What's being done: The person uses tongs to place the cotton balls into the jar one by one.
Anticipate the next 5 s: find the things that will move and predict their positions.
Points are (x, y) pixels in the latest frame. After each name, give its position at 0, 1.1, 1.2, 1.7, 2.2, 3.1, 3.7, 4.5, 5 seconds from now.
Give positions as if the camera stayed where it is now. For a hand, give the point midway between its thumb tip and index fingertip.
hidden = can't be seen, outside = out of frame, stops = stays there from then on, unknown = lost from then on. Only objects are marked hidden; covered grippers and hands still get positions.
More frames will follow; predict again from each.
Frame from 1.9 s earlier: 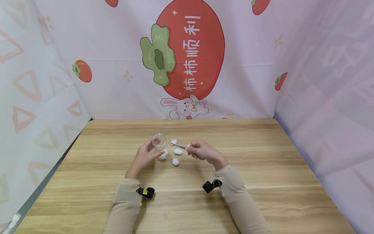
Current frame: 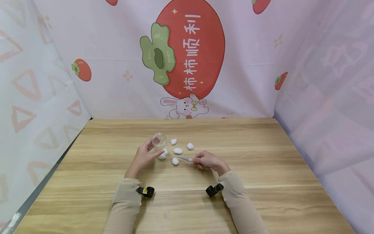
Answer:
metal tweezer tongs: (186, 159) (187, 163) (187, 163) (184, 164) (183, 163) (179, 161) (179, 162) (183, 156) (185, 153)
white cotton ball: (175, 161) (175, 161) (175, 161) (172, 160) (171, 159) (169, 157) (169, 158) (172, 152) (175, 149)
right hand: (193, 164) (193, 168) (193, 168) (189, 168) (189, 168) (183, 166) (184, 166) (189, 162) (191, 160)

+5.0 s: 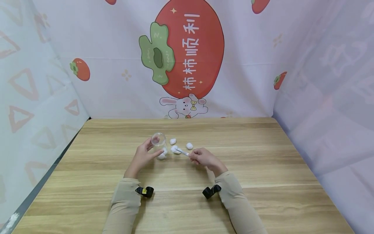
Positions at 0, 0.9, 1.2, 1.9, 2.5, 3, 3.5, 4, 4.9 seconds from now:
metal tweezer tongs: (185, 153) (186, 150) (186, 148) (184, 144) (181, 143) (179, 141) (176, 142) (173, 141) (171, 142)
white cotton ball: (174, 149) (176, 144) (176, 142) (173, 138) (169, 136) (168, 135) (164, 136) (161, 136) (161, 147)
right hand: (190, 160) (192, 156) (192, 155) (189, 151) (187, 149) (185, 148) (182, 148) (179, 148) (177, 149)

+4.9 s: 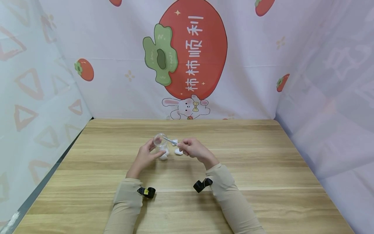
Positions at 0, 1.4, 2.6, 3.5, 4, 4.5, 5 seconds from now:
metal tweezer tongs: (173, 142) (179, 142) (189, 145) (198, 144) (200, 145) (202, 147) (202, 148)
right hand: (179, 149) (185, 149) (194, 152) (202, 152) (204, 152) (206, 154) (207, 155)

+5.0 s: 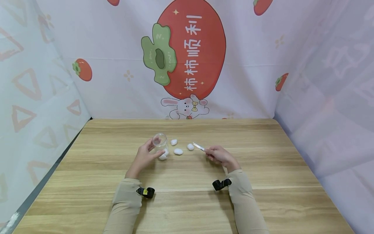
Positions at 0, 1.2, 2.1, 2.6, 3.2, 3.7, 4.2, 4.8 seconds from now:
white cotton ball: (191, 147) (191, 147) (189, 146) (188, 146) (189, 145) (189, 143) (189, 141) (188, 139)

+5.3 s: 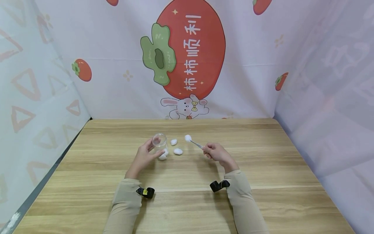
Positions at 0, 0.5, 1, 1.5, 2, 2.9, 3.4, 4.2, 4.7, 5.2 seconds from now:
metal tweezer tongs: (199, 146) (197, 144) (194, 143) (192, 141) (188, 140) (183, 140) (179, 141) (174, 142) stops
white cotton ball: (188, 138) (186, 136) (182, 135) (179, 133) (176, 133) (170, 133) (166, 133) (162, 136) (161, 137) (159, 141)
right hand: (204, 152) (202, 151) (199, 149) (197, 148) (194, 147) (189, 146) (185, 147) (181, 149) stops

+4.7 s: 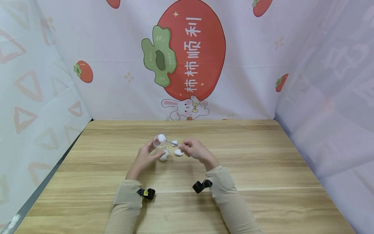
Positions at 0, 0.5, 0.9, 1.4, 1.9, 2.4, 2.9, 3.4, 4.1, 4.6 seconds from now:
metal tweezer tongs: (174, 144) (173, 144) (173, 144) (176, 144) (180, 144) (183, 145) (185, 146) (187, 146) (189, 149) (190, 151)
white cotton ball: (161, 138) (160, 142) (163, 148) hidden hidden hidden hidden hidden hidden hidden
right hand: (180, 150) (179, 151) (179, 150) (181, 151) (186, 151) (188, 152) (190, 153) (192, 153) (195, 156) (195, 157)

